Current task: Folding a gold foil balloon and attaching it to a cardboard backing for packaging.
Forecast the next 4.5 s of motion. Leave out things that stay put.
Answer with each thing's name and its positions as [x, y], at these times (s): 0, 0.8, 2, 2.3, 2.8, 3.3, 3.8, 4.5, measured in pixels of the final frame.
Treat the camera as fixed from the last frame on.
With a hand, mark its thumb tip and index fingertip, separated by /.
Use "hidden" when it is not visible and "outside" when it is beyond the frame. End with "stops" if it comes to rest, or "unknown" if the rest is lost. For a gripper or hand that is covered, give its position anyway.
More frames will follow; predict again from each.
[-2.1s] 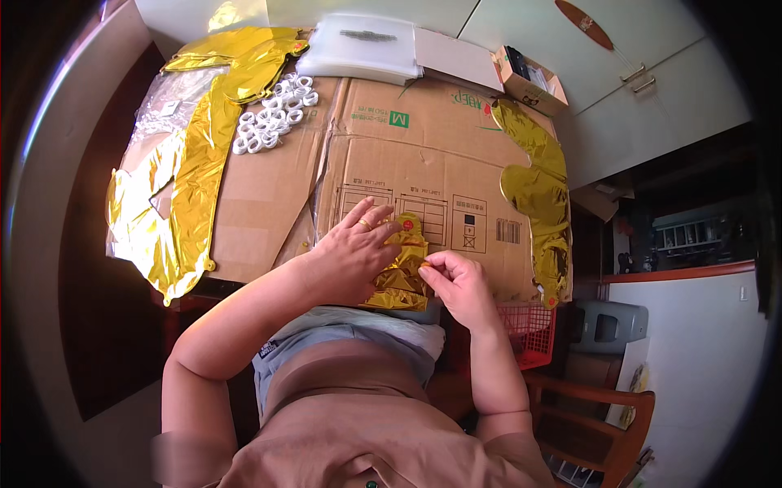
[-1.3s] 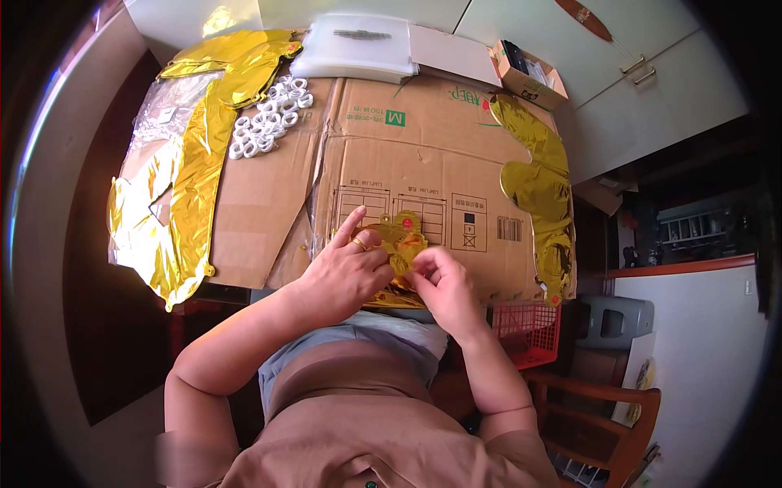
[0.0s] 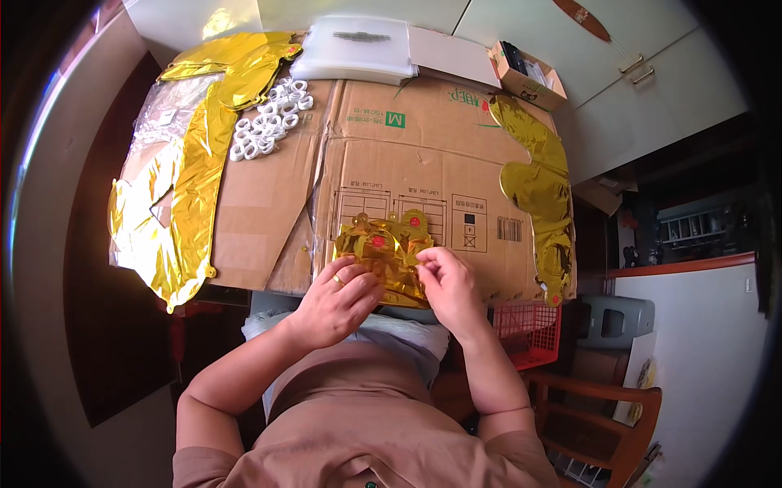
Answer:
left hand: [366, 302]/[381, 291] [352, 304]/[364, 269] [343, 290]/[356, 274] [345, 290]/[357, 275] [360, 296]/[366, 272] [380, 279]/[398, 260] [380, 280]/[395, 260] [375, 293]/[391, 257]
right hand: [421, 267]/[423, 259] [400, 301]/[395, 277] [405, 301]/[397, 274] [399, 304]/[402, 272] [404, 303]/[410, 279] [432, 282]/[439, 261] [402, 310]/[406, 279] [422, 284]/[417, 267]

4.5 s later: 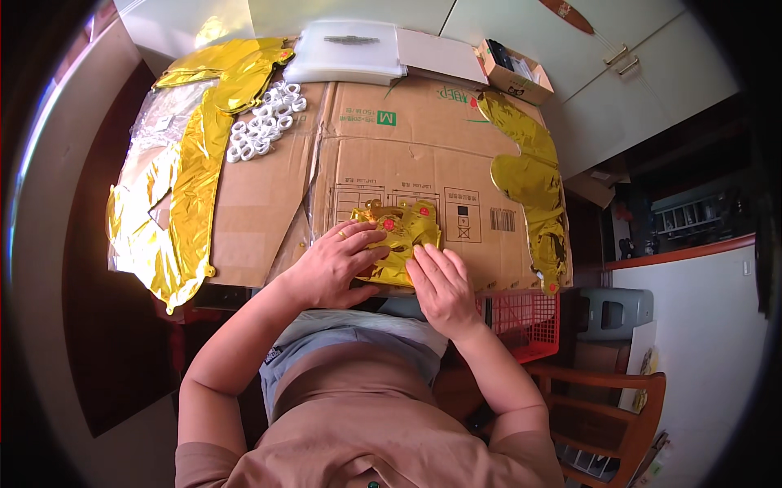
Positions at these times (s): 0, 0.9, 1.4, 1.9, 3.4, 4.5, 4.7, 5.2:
folded gold foil balloon: [395, 245] [390, 283] [394, 251] [390, 240] [398, 243] [391, 240] [392, 241] [382, 245]
left hand: [373, 287]/[388, 250] [351, 299]/[367, 277] [361, 260]/[356, 245] [361, 245]/[329, 180] [385, 261]/[386, 211] [393, 276]/[394, 224] [386, 274]/[386, 221] [363, 265]/[360, 209]
right hand: [419, 276]/[413, 260] [425, 300]/[417, 278] [422, 264]/[425, 255] [424, 258]/[450, 218] [421, 267]/[428, 235] [392, 253]/[415, 212] stops

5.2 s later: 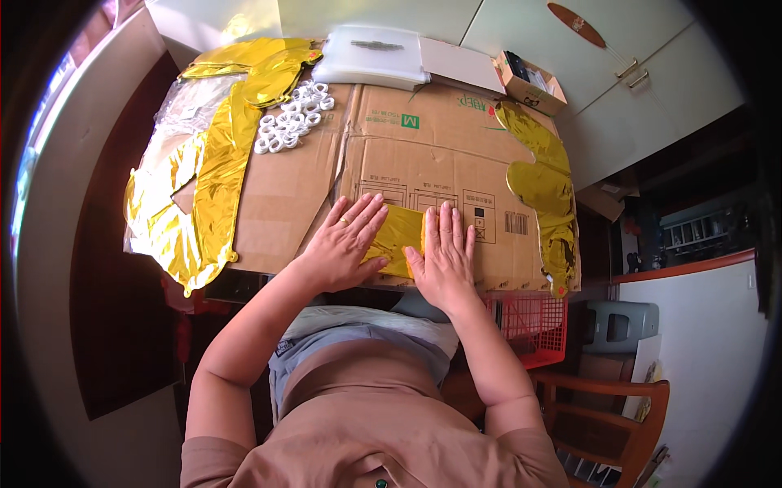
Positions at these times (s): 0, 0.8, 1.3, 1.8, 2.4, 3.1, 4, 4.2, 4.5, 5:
left hand: [382, 259]/[383, 206] [358, 250]/[344, 215] [371, 254]/[352, 214] [361, 255]/[353, 204] [399, 259]/[383, 210] [395, 262]/[379, 212] [395, 260]/[386, 211] [395, 261]/[390, 214] stops

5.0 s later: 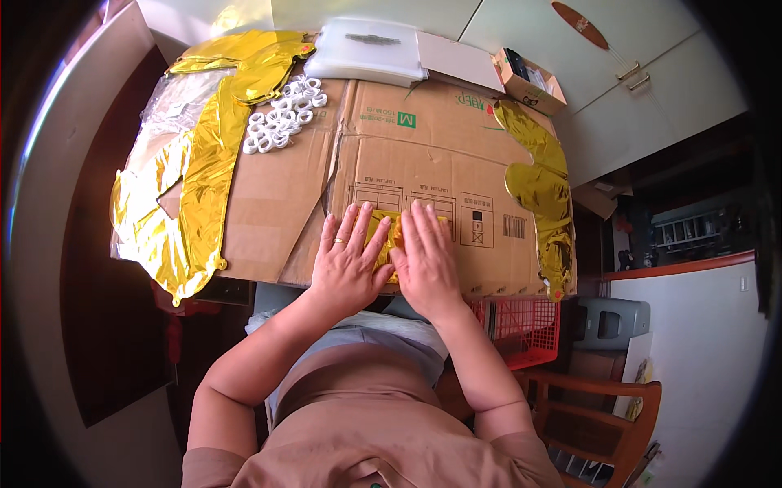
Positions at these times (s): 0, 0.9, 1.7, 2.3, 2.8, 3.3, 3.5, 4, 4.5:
left hand: [389, 266]/[386, 219] [373, 260]/[377, 217] [367, 269]/[367, 236] [372, 267]/[364, 226] [369, 265]/[360, 222] [403, 269]/[392, 215] [401, 270]/[391, 217] unknown

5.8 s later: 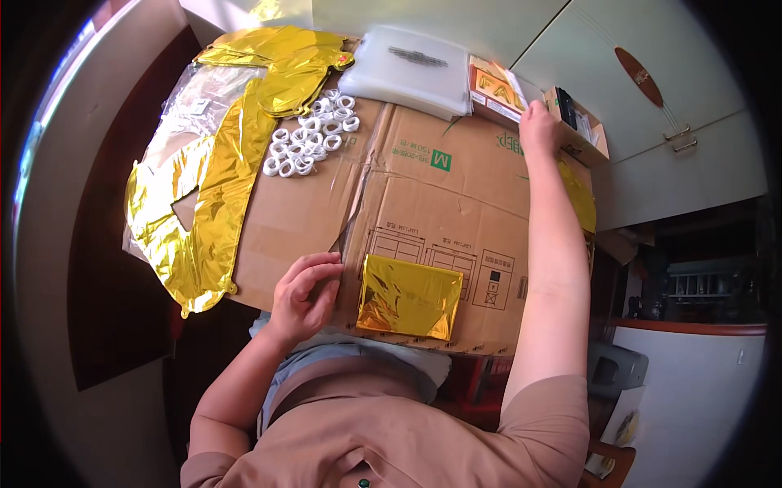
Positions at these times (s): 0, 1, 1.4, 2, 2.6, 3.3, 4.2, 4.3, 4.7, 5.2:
cardboard backing card with hang slot: [513, 85] [438, 197] [435, 201] [435, 201] [441, 199] [443, 199] [461, 201] [471, 208] [496, 227] [493, 227]
clear plastic bag with printed text: hidden hidden hidden [408, 64] [415, 71] [434, 134] [421, 93] [417, 87] [411, 71] [413, 73]
left hand: [334, 282]/[340, 268] [333, 276]/[339, 268] [332, 260]/[338, 253] [386, 92]/[393, 76] [390, 95]/[385, 95] [418, 155]/[420, 139] [441, 143]/[444, 102] [436, 134]/[441, 108] [397, 99]/[395, 98] [401, 101]/[403, 90]
right hand: [528, 107]/[531, 110] [446, 248]/[440, 242] [461, 209]/[461, 200] [435, 123]/[443, 93] [459, 255]/[462, 212] [475, 213]/[506, 194] [503, 203]/[505, 198] [513, 211]/[513, 206] [541, 237]/[539, 229] [540, 237]/[538, 231]

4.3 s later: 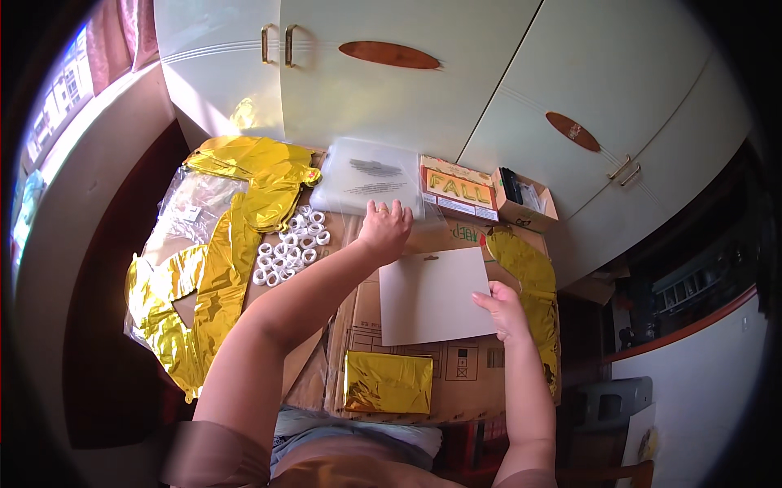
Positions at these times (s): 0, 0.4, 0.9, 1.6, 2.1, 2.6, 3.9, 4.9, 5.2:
cardboard backing card with hang slot: [436, 296] [460, 310] [457, 311] [433, 283] [434, 258] [415, 366] [439, 336] [423, 311] [418, 312]
clear plastic bag with printed text: [379, 195] [373, 180] [374, 182] [374, 182] [372, 180] [443, 252] [423, 272] [414, 268] [412, 265]
left hand: [398, 235]/[401, 212] [363, 207]/[361, 206] [366, 208]/[367, 197] [361, 201]/[358, 199] [358, 183]/[362, 178] [407, 251]/[414, 245] [410, 290]/[417, 289] [402, 294]/[401, 288] [402, 288]/[401, 283]
right hand: [473, 293]/[473, 288] [501, 310]/[499, 304] [499, 311]/[497, 306] [491, 306]/[477, 281] [483, 276]/[480, 267] [482, 338]/[474, 330] [488, 356]/[485, 344] [465, 331]/[464, 321] [457, 332]/[454, 326]

